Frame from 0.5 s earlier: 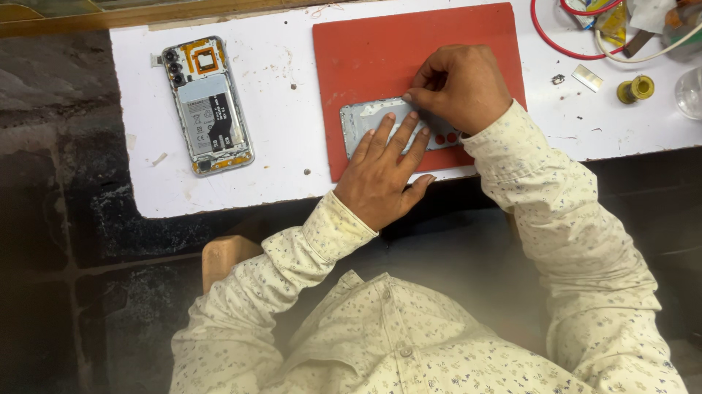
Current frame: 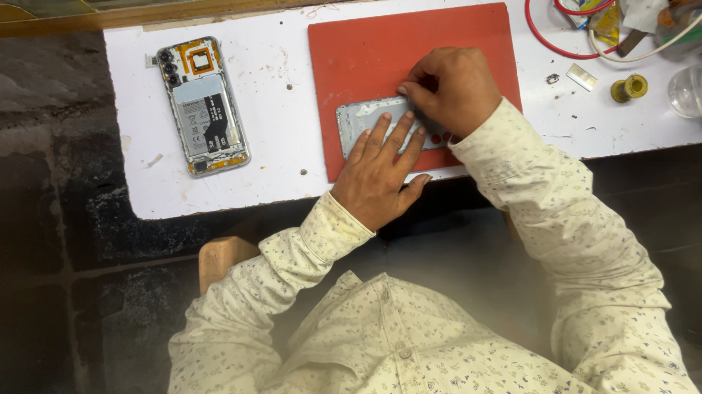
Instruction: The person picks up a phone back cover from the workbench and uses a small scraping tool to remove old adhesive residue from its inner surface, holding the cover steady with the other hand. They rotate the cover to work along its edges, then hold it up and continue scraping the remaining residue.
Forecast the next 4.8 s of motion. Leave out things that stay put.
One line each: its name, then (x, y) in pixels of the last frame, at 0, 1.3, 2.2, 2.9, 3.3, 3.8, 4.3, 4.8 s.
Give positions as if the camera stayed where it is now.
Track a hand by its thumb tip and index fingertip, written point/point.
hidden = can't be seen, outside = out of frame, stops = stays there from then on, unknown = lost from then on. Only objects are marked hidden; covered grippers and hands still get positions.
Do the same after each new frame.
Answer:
grey-blue phone back cover: (399, 124) (400, 124) (396, 125) (399, 125) (400, 125) (403, 121) (414, 114) (442, 80)
right hand: (406, 88)/(413, 81) (406, 95)/(400, 73) (402, 109)/(393, 84) (406, 102)/(394, 84) (408, 98)/(400, 77) (440, 99)/(453, 56) (424, 150)/(448, 82) (467, 90)/(486, 49)

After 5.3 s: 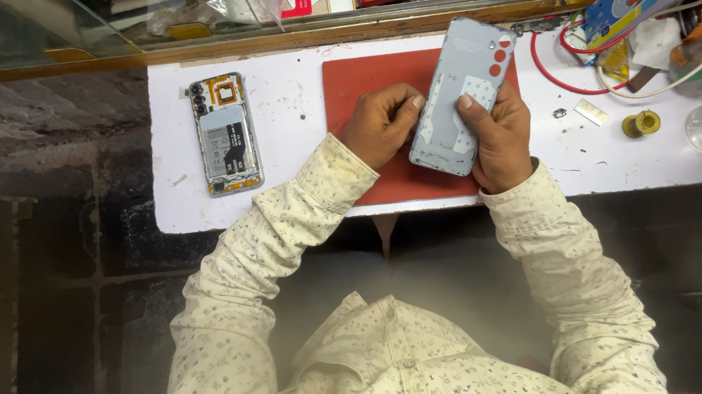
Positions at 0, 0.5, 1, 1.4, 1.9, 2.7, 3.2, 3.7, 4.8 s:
grey-blue phone back cover: (462, 96) (464, 103) (455, 102) (452, 103) (451, 98) (447, 95) stops
left hand: (420, 100)/(423, 111) (421, 111)/(421, 116) (416, 114)/(412, 122) (416, 116)/(409, 124) (414, 117)/(405, 124) (403, 123)/(389, 126) (398, 122)/(394, 124) (404, 117)/(406, 118) (396, 105)/(391, 111)
right hand: (461, 101)/(460, 83) (458, 115)/(457, 99) (456, 150)/(429, 119) (465, 148)/(423, 123) (484, 130)/(427, 121) (490, 118)/(424, 112) (492, 118)/(428, 110) (493, 114)/(432, 112) (499, 105)/(431, 105)

